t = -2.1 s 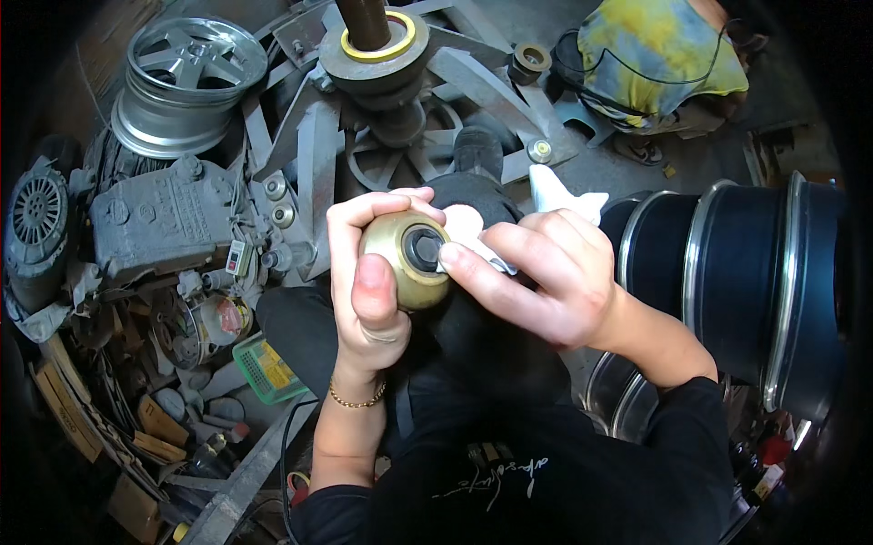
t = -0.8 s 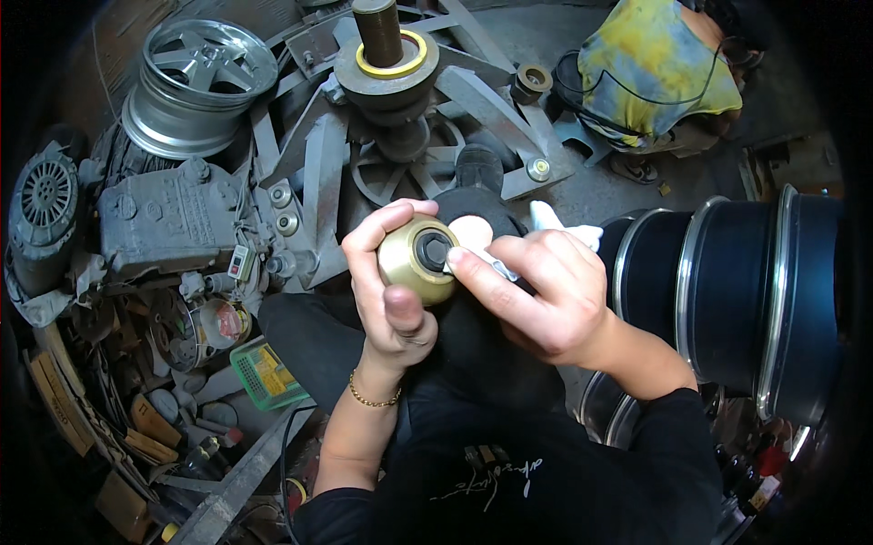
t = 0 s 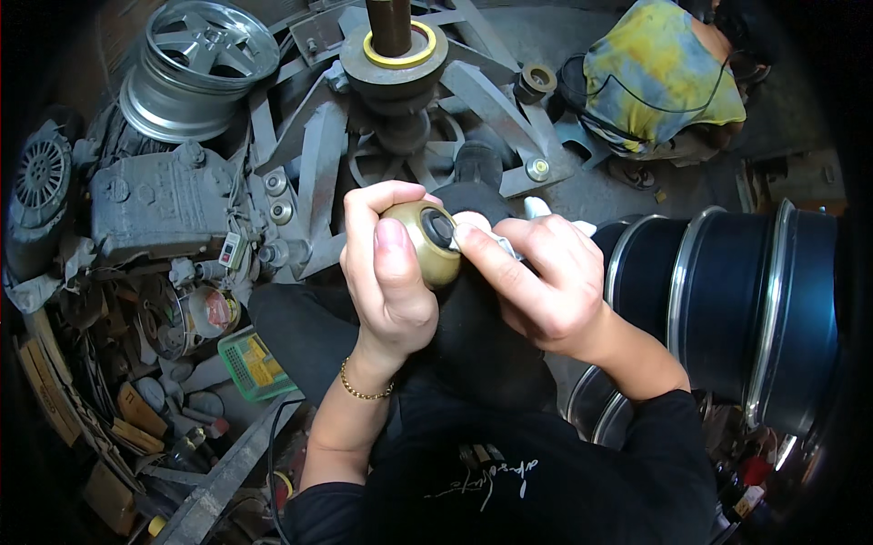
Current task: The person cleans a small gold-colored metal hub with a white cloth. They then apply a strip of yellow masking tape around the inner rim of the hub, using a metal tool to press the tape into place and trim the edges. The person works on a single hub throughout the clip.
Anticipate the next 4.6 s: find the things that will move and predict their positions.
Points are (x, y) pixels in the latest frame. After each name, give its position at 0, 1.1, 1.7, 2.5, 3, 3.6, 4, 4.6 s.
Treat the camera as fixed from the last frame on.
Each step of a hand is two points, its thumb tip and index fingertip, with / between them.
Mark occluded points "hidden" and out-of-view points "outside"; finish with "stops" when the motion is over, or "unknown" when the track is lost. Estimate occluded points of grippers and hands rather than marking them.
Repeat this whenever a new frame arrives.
gold metal hub: (423, 243) (421, 285) (424, 274) (429, 273) (432, 267) (432, 274) stops
white cloth: (539, 218) (557, 233) (546, 228) (533, 224) (557, 218) (543, 249) (551, 243) (543, 244)
left hand: (387, 223)/(411, 189) (461, 340)/(379, 251) (441, 314)/(406, 229) (437, 311)/(411, 220) (445, 291)/(412, 215) (454, 319)/(412, 228) (457, 319)/(416, 229) (447, 312)/(414, 226)
right hand: (492, 274)/(468, 234) (496, 312)/(469, 276) (486, 305)/(457, 277) (506, 287)/(478, 257) (498, 284)/(475, 251) (506, 312)/(479, 267) (507, 313)/(480, 270) (508, 300)/(480, 260)

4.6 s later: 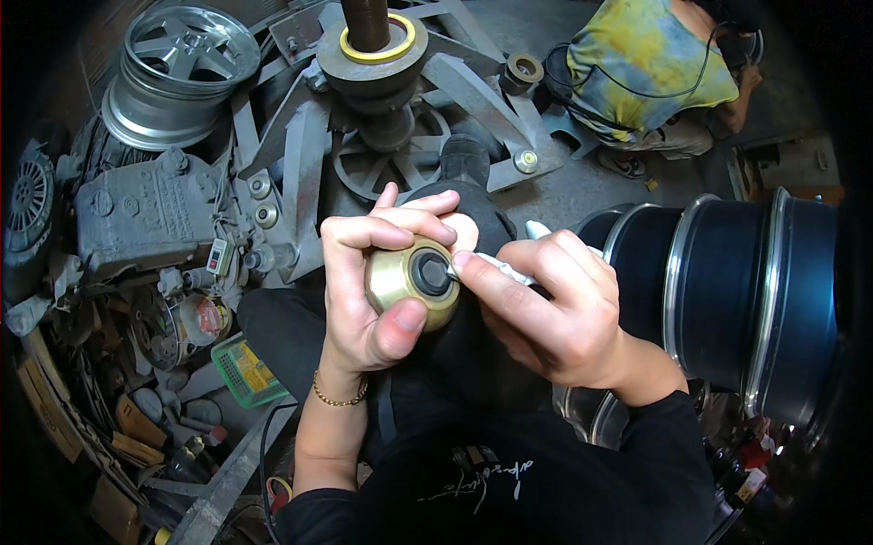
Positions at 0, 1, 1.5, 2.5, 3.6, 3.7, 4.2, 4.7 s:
gold metal hub: (413, 283) (411, 283) (421, 290) (449, 283) (456, 269) stops
white cloth: (532, 245) (523, 229) (526, 261) (507, 289) (566, 363) (564, 369) (518, 410) (515, 408)
left hand: (430, 323)/(393, 231) (417, 317)/(397, 230) (435, 339)/(404, 242) (452, 330)/(429, 266) (469, 315)/(445, 253) (476, 322)/(444, 252) (480, 316)/(463, 255) (484, 315)/(442, 254)
right hand: (496, 303)/(465, 265) (485, 285)/(456, 253) (493, 320)/(466, 280) (511, 301)/(499, 273) (601, 295)/(527, 293) (598, 296)/(525, 300) (503, 371)/(457, 378) (505, 373)/(458, 380)

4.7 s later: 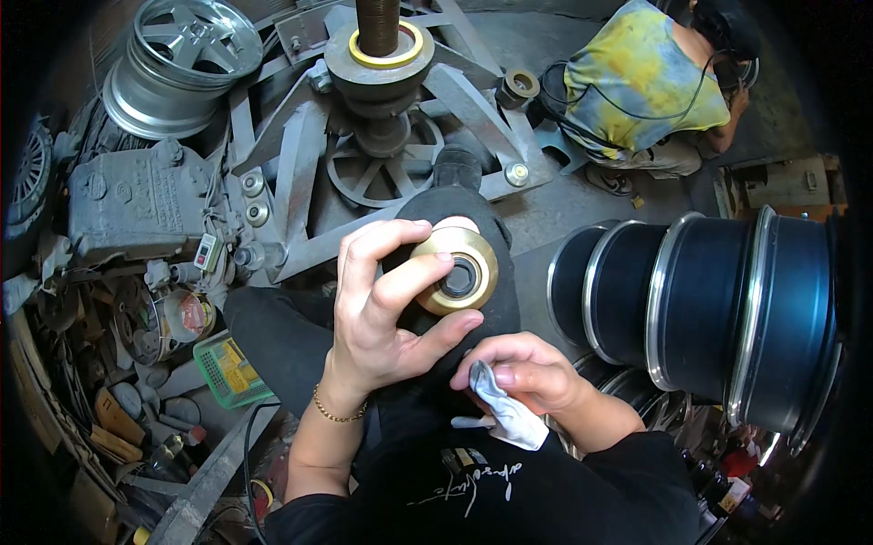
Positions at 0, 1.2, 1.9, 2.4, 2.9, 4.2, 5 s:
white cloth: (506, 410) (503, 412) (501, 409) (501, 410) (474, 394) (478, 382) (489, 388)
left hand: (477, 318)/(441, 255) (480, 321)/(430, 224) (475, 324)/(424, 225) (480, 311)/(433, 209) (492, 409)/(456, 385) (492, 413)/(496, 395) (467, 408)/(482, 395)
right hand: (496, 376)/(449, 382) (489, 387)/(446, 375) (493, 379)/(449, 379) (503, 377)/(459, 382) (497, 377)/(465, 359) (482, 454)/(471, 447) (525, 375)/(522, 371)

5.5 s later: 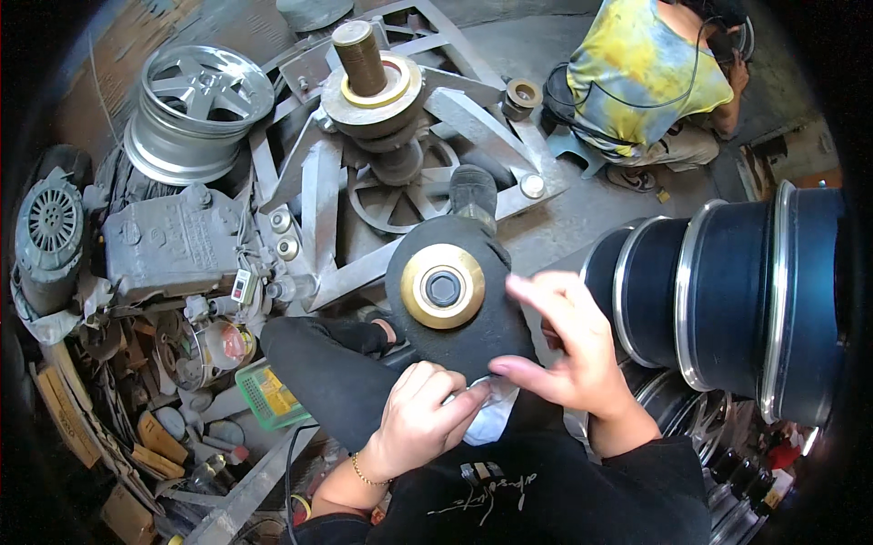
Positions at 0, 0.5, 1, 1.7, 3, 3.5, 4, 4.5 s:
gold metal hub: (442, 286) (442, 316) (454, 333) (449, 363) (449, 294) (441, 303) stops
white cloth: (491, 411) (496, 408) (499, 417) (471, 415) stops
left hand: (479, 406)/(484, 391) (492, 395)/(493, 386) (507, 395)/(506, 384) (429, 420)/(401, 343) (502, 339)/(432, 239) (189, 371)/(230, 371) unknown
right hand: (498, 369)/(512, 291) (444, 351)/(441, 257) (447, 375)/(455, 268) (442, 415)/(452, 295) (595, 230)/(599, 248) (425, 103)/(409, 90) (406, 95)/(399, 89) (391, 89)/(386, 79)

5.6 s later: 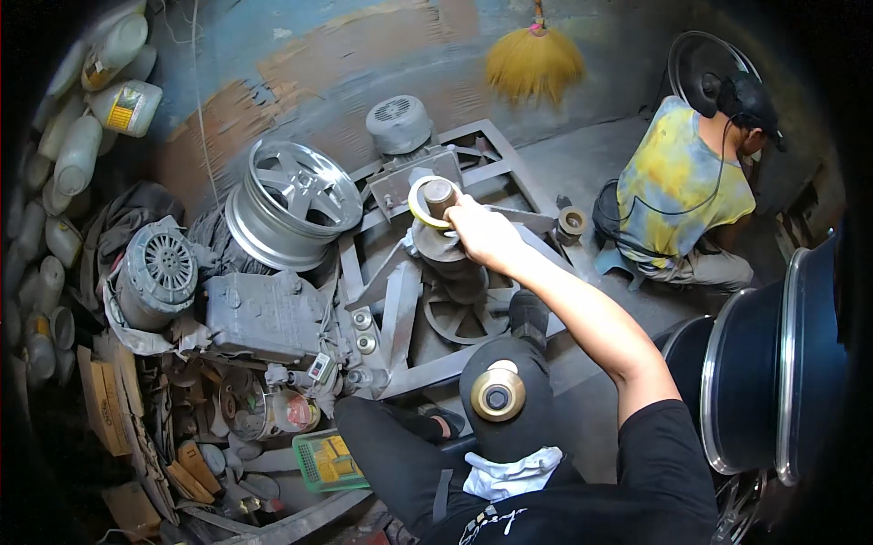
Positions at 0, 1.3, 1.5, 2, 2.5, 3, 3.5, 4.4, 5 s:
yellow masking tape roll: (436, 203) (360, 396) (382, 411) (405, 418) (412, 419) (409, 426) (409, 428) (397, 410) (426, 392)
left hand: (411, 542)/(406, 534) (422, 421)/(403, 407) (455, 440)/(435, 422) (477, 440)/(457, 422) (482, 441)/(462, 423) (480, 448)/(459, 432) (456, 442)/(438, 431) (434, 449)/(410, 431) (512, 430)/(446, 409)
right hand: (457, 226)/(453, 219) (425, 427)/(421, 400) (454, 432)/(455, 414) (474, 426)/(474, 418) (475, 426)/(480, 417) (480, 432)/(479, 420) (489, 423)/(500, 409) (544, 413)/(546, 400) (537, 360)/(538, 351)

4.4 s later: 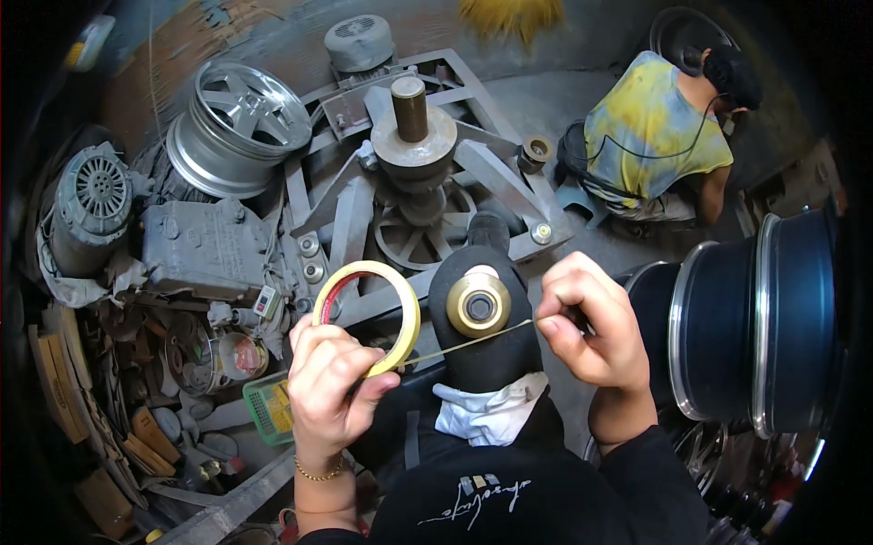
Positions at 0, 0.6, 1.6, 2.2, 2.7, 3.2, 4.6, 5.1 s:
yellow masking tape roll: (367, 319) (399, 297) (413, 270) (419, 280) (378, 335) (365, 305) (388, 324) (384, 322)
left hand: (408, 377)/(377, 356) (493, 353)/(418, 326) (459, 317)/(410, 292) (459, 333)/(407, 316) (433, 392)/(389, 367) (412, 379)/(378, 346) (420, 391)/(406, 368) (419, 382)/(396, 363)
right hand: (540, 325)/(543, 309) (525, 265)/(526, 254) (526, 257)/(524, 248) (549, 274)/(552, 266) (534, 307)/(537, 293) (517, 309)/(523, 303) (525, 355)/(531, 343) (525, 341)/(535, 325)

